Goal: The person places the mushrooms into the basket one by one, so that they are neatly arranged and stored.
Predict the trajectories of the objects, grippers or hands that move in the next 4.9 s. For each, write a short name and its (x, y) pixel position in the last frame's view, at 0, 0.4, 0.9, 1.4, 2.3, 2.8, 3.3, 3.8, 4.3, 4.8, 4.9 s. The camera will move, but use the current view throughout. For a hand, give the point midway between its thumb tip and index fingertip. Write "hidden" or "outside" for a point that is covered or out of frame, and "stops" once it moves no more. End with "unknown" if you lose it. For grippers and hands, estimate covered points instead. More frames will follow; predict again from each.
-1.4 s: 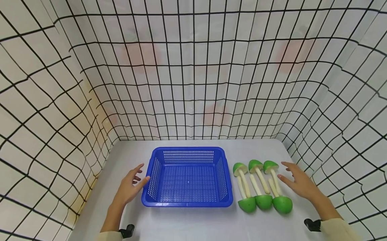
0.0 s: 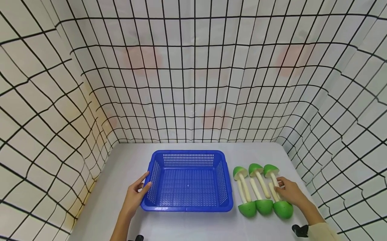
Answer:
green-capped toy mushroom: (274, 178) (274, 178) (276, 176) (271, 164) (246, 161) (232, 163) (222, 164) (213, 166) (204, 167) (196, 167) (193, 167)
right hand: (278, 183) (277, 183) (279, 180) (273, 168) (248, 166) (234, 168) (223, 169) (214, 170) (205, 172) (198, 171) (195, 171)

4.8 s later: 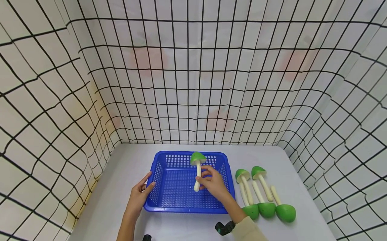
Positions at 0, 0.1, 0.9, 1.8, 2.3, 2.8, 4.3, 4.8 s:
green-capped toy mushroom: (199, 168) (196, 168) (183, 170) (172, 175) (169, 178) (168, 181) stops
right hand: (200, 172) (198, 172) (185, 175) (174, 178) (171, 181) (170, 184) (174, 182) (182, 181)

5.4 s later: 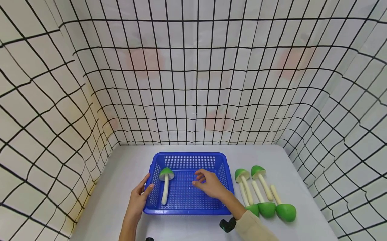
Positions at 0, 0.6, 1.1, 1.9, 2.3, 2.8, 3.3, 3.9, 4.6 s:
right hand: (196, 178) (209, 173) (225, 168) (244, 168) (254, 170) (264, 172) (270, 176) (275, 181) (276, 186)

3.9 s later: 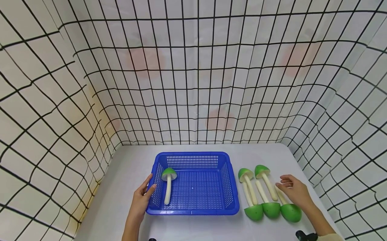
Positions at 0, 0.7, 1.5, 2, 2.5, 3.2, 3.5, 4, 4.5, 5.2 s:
green-capped toy mushroom: (285, 204) (285, 204) (285, 205) (287, 200) (278, 192) (262, 183) (253, 181) (242, 179) (231, 178) (219, 180)
right hand: (280, 181) (281, 185) (282, 191) (283, 185) (275, 176) (260, 166) (253, 165) (242, 164) (232, 163) (220, 166)

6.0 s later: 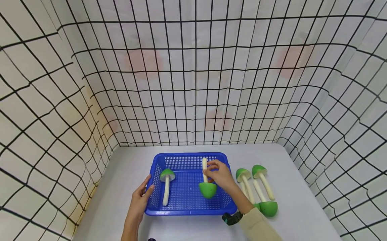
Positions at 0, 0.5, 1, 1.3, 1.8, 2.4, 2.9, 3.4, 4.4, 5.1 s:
green-capped toy mushroom: (206, 181) (200, 183) (194, 185) (190, 186) (185, 188) (179, 190) (177, 193) stops
right hand: (207, 167) (201, 170) (195, 172) (192, 172) (187, 176) (182, 178) (181, 181) (181, 182) (182, 181) (190, 179)

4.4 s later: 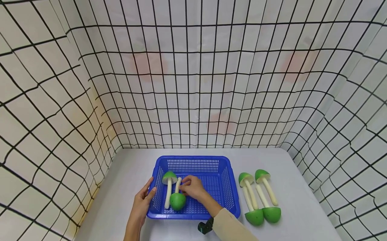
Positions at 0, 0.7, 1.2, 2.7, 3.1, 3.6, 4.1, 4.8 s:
right hand: (184, 184) (192, 183) (200, 181) (242, 174) (253, 176) (265, 177) (272, 179) (274, 188)

